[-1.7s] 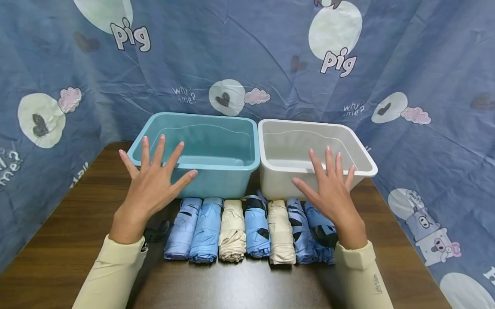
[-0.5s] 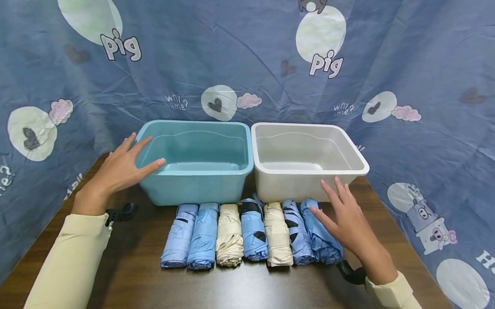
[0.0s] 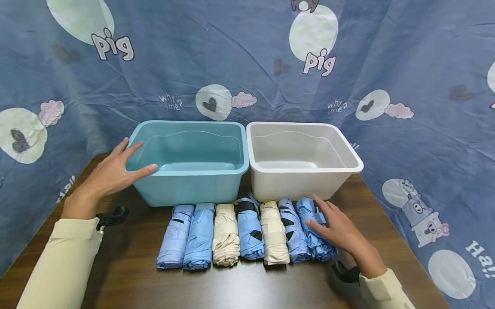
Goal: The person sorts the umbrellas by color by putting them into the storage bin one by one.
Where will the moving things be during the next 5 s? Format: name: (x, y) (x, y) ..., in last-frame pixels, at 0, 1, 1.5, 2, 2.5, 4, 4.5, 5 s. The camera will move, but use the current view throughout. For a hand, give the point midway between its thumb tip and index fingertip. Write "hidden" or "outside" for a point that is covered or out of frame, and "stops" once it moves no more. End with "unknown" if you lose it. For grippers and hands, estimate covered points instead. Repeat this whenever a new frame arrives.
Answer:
blue folded umbrella: (316, 230) (317, 229) (322, 225) (319, 218) (305, 197) (193, 130) (169, 140) (165, 153)
left hand: (142, 153) (141, 156) (142, 158) (136, 152) (134, 152) stops
right hand: (302, 207) (302, 211) (308, 207) (306, 200) (293, 179) (188, 114) (164, 124) (159, 138)

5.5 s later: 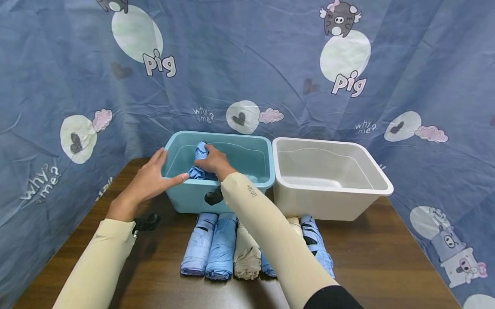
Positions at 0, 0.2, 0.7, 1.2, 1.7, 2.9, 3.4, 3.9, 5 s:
right hand: (195, 153) (195, 154) (192, 156) (195, 148) (214, 142) (297, 191) (309, 214) (307, 226) (298, 235)

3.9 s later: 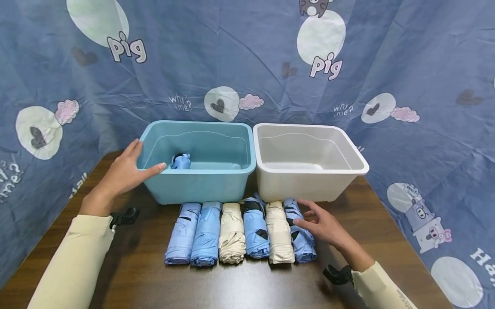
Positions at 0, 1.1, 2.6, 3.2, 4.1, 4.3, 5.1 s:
periwinkle blue folded umbrella with black patches: (299, 231) (299, 227) (306, 228) (307, 221) (300, 217) (295, 211) (266, 173)
right hand: (288, 210) (280, 220) (292, 216) (294, 210) (289, 201) (284, 194) (254, 156)

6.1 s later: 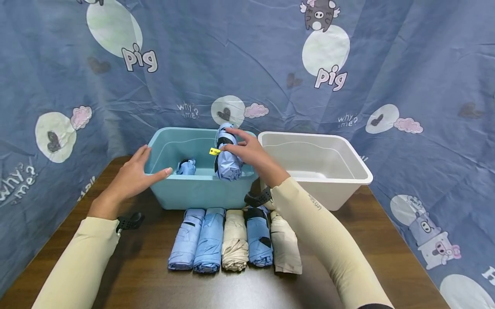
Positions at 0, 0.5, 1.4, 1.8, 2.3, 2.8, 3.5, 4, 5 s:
periwinkle blue folded umbrella with black patches: (227, 152) (215, 150) (207, 160) (206, 164) (204, 170) stops
right hand: (216, 138) (205, 137) (197, 153) (200, 155) (201, 155) (202, 155) (205, 150) (215, 153) (260, 183)

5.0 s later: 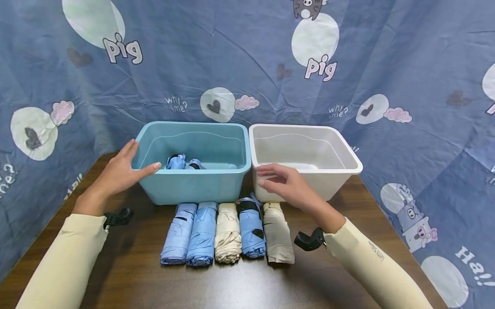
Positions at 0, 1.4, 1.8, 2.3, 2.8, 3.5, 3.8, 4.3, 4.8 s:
cream folded umbrella: (278, 233) (278, 233) (278, 233) (278, 233) (278, 233) (269, 215) (271, 215) (277, 211) (279, 205)
right hand: (251, 176) (271, 213) (268, 215) (265, 216) (263, 219) (261, 219) (263, 218) (268, 216) (274, 212)

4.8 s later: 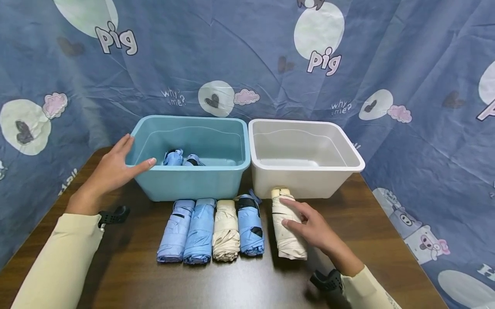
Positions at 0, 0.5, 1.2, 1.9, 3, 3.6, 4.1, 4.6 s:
cream folded umbrella: (288, 225) (292, 221) (300, 188) (299, 149) (282, 145) (280, 151) (265, 160) (265, 160)
right hand: (274, 211) (278, 207) (289, 172) (289, 136) (273, 133) (271, 145) (276, 147) (274, 148)

